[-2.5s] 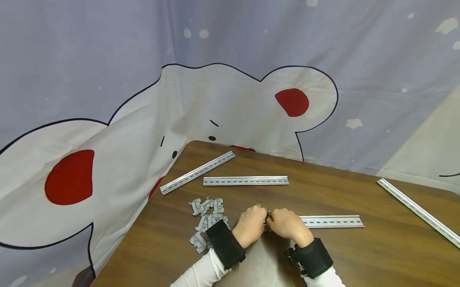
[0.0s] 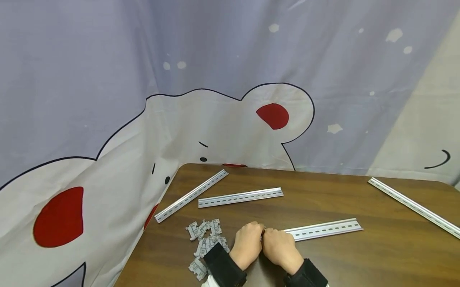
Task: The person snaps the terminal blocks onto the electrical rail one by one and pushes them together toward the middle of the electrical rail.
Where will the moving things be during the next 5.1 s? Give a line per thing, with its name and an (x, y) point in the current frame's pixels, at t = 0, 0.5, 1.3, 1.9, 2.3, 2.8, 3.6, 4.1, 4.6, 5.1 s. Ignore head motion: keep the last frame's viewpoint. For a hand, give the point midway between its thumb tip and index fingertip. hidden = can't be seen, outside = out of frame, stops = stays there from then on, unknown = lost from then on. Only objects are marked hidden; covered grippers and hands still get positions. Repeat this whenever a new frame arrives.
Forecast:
gray terminal block: (222, 240) (222, 240) (222, 240) (222, 240) (241, 227) (288, 218) (288, 233) (283, 233) stops
left hand: (256, 235) (252, 236) (224, 217) (223, 218) (229, 222) (256, 236) (262, 237) stops
right hand: (263, 239) (265, 239) (222, 242) (222, 242) (239, 225) (283, 220) (286, 230) (283, 229) stops

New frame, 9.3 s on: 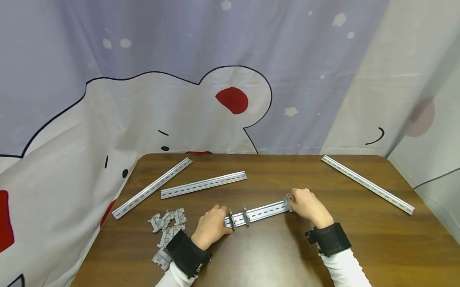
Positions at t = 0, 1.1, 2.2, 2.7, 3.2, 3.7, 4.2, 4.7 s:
gray terminal block: (246, 216) (246, 216) (246, 216) (246, 216) (245, 214) (246, 214) (256, 211) (264, 208)
gray terminal block: (288, 203) (289, 202) (276, 205) (271, 206) (271, 204) (271, 204) (271, 204) hidden
right hand: (290, 200) (290, 200) (277, 203) (273, 204) (248, 216) (246, 219) (257, 214) (264, 209)

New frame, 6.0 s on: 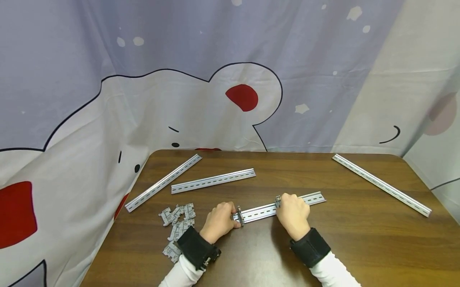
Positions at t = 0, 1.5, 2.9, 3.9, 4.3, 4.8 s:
slotted metal DIN rail: (280, 207) (279, 208) (279, 208) (296, 197) (304, 188) (298, 175)
gray terminal block: (240, 216) (267, 207) (275, 202) (297, 190) (304, 181) (297, 169)
gray terminal block: (277, 203) hidden (277, 202) (299, 189) (306, 180) hidden
gray terminal block: (280, 200) hidden (279, 201) (301, 188) (308, 179) hidden
left hand: (235, 219) (235, 219) (228, 215) (156, 200) stops
right hand: (280, 207) (269, 210) (274, 204) (295, 194) (302, 185) (295, 171)

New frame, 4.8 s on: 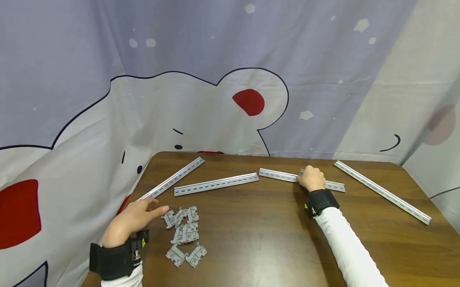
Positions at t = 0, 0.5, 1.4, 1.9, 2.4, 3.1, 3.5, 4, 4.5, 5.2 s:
slotted metal DIN rail: (302, 179) (294, 169) (290, 165) stops
slotted metal DIN rail: (216, 184) (216, 184) (216, 184) (216, 184) (216, 184) (216, 184) (216, 184) (218, 185) (229, 190) (244, 198)
gray terminal block: (300, 174) hidden hidden (288, 160) (286, 160) stops
left hand: (164, 202) (157, 203) (155, 203) (156, 203) (157, 204) (153, 205) (152, 206) (149, 208) (150, 210) (147, 215)
right hand: (298, 176) (290, 166) (285, 163) (285, 163) (283, 162) (280, 163) (226, 182) (227, 192) (237, 198) (253, 206)

